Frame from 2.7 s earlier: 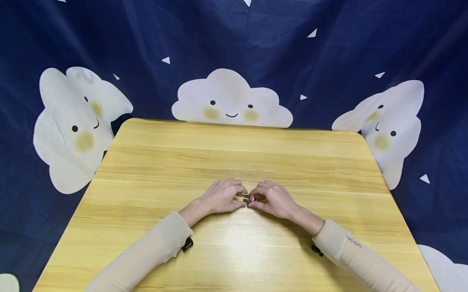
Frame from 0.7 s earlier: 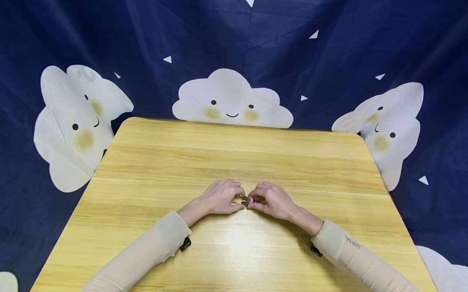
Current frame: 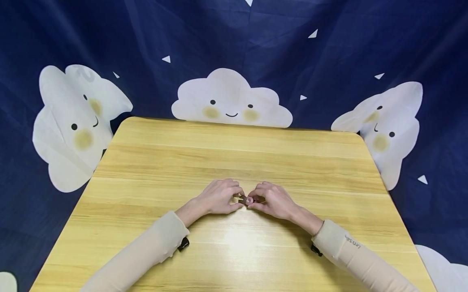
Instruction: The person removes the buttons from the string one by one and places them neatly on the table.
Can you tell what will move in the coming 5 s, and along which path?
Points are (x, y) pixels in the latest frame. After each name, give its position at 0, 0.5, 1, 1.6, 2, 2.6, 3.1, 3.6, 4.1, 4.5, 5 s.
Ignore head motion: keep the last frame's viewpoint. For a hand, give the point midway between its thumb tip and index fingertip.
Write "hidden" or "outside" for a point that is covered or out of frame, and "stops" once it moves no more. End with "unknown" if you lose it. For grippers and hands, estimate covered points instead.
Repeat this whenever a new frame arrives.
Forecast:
dark brown button: (242, 200) (239, 199) (236, 198) (224, 195) (206, 191) (186, 188) stops
left hand: (242, 203) (238, 202) (235, 202) (224, 199) (204, 196) (183, 193) (181, 192) (182, 191) (205, 194) (224, 203) (240, 207)

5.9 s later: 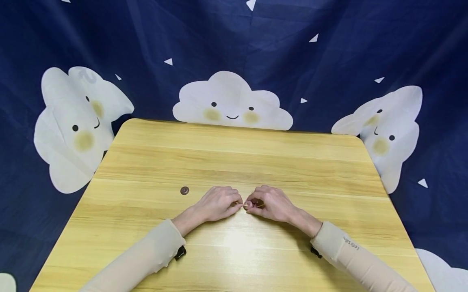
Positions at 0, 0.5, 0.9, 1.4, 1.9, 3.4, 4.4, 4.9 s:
pink button: (247, 205) (246, 205) (246, 206) (246, 206) (246, 207) (245, 207) (237, 205) (231, 204)
left hand: (240, 207) (239, 208) (237, 207) (235, 208) (236, 208) (243, 211) (236, 209) (229, 209)

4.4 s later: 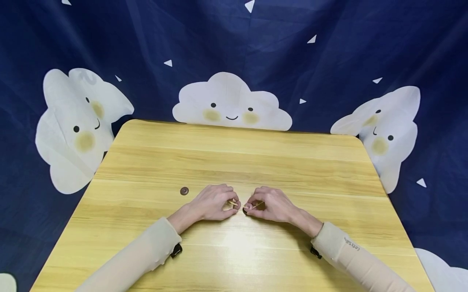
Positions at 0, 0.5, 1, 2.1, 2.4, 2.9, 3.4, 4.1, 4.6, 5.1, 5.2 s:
pink button: (237, 205) (230, 204) (221, 201) (196, 190) stops
left hand: (235, 209) (229, 209) (218, 206) (193, 194) (190, 193) (190, 193) (191, 193) (193, 193) (220, 204) (235, 210) (237, 211)

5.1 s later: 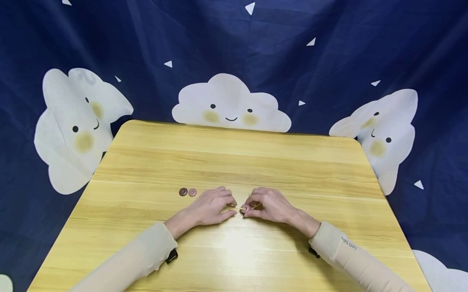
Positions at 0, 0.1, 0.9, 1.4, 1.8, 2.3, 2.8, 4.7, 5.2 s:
right hand: (244, 213) (244, 213) (242, 213) (245, 214) (248, 213) (252, 210) stops

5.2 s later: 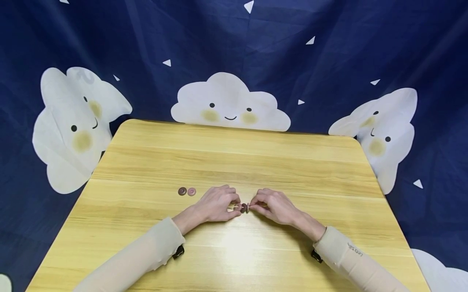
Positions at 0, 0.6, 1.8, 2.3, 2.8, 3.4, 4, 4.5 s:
mauve-brown button: (238, 208) (235, 207) (228, 207) (222, 206) (214, 203) (199, 195) (185, 189) (173, 185)
left hand: (238, 212) (235, 212) (227, 212) (222, 212) (214, 209) (199, 201) (187, 195) (174, 191)

